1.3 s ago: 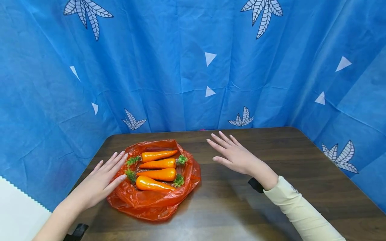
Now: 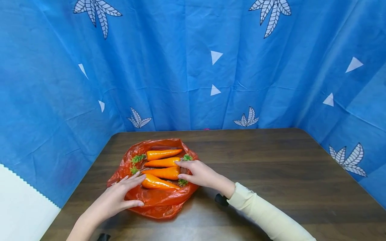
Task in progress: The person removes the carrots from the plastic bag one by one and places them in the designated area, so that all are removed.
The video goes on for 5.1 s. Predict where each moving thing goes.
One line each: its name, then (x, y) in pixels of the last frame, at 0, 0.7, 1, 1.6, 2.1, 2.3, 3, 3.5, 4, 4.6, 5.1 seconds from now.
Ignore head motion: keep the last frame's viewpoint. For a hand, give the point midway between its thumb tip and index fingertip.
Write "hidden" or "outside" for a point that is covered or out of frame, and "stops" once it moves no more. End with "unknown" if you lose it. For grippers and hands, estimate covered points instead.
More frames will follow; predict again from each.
orange carrot with green top: (165, 173) (164, 173) (164, 174) (164, 174) (164, 174) (165, 174) (164, 169) (165, 165) (182, 144) (213, 146) (216, 153)
left hand: (143, 192) (142, 199) (141, 200) (139, 200) (138, 197) (137, 197) unknown
right hand: (175, 172) (172, 175) (171, 175) (170, 176) (170, 175) (170, 175) (172, 170) (174, 166) (192, 148) (222, 149) (225, 155)

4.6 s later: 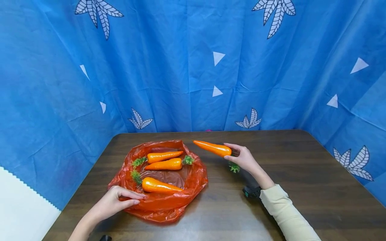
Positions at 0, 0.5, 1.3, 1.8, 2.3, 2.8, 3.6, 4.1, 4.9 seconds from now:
orange carrot with green top: (215, 148) (218, 155) stops
orange carrot with green top: (166, 165) (166, 165) (166, 165) (166, 165) (166, 165) (166, 165) (164, 166) (160, 167) (159, 168)
right hand: (224, 152) (227, 157) (227, 159) (227, 157) (226, 144) (188, 156) (173, 164) (168, 168) (167, 170)

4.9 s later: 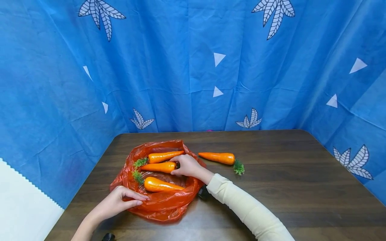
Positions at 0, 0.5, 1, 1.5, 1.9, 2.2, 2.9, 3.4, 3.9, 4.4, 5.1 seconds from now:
orange carrot with green top: (160, 167) (164, 165) (167, 159) (174, 155) (193, 152) (214, 149) (231, 175) (234, 168) (230, 168) (230, 177) (229, 179)
right hand: (168, 169) (173, 166) (177, 161) (186, 158) (205, 157) (224, 155) (243, 181) (246, 174) (243, 175) (243, 183) (241, 185)

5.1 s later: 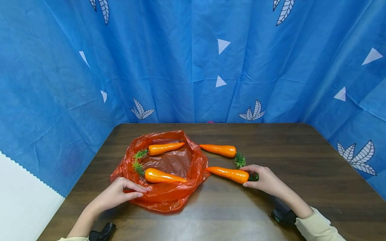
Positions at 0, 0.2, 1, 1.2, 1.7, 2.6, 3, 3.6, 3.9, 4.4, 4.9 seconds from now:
right hand: (242, 179) (243, 179) (248, 178) (248, 178) (248, 178) (242, 175) (220, 169) (174, 167) (163, 171) (159, 180) (161, 179)

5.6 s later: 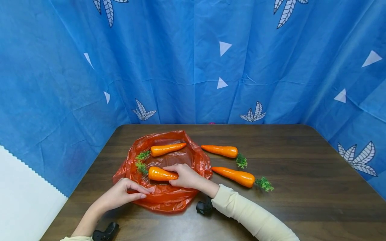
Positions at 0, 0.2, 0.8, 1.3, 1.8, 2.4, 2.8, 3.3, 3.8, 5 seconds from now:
orange carrot with green top: (165, 175) (165, 174) (173, 161) (184, 158) (204, 163) (216, 172) (219, 175) (230, 183) (239, 190) (250, 198)
right hand: (164, 177) (165, 175) (174, 164) (186, 161) (206, 166) (218, 175) (222, 179) (233, 187) (242, 194) (254, 200)

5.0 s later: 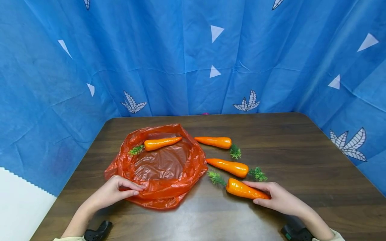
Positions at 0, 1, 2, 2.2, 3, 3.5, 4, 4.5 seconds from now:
orange carrot with green top: (244, 191) (241, 191) (241, 193) (242, 193) (239, 197) stops
right hand: (248, 193) (244, 194) (244, 194) (246, 192) (245, 173) (210, 145) (169, 120) (154, 117)

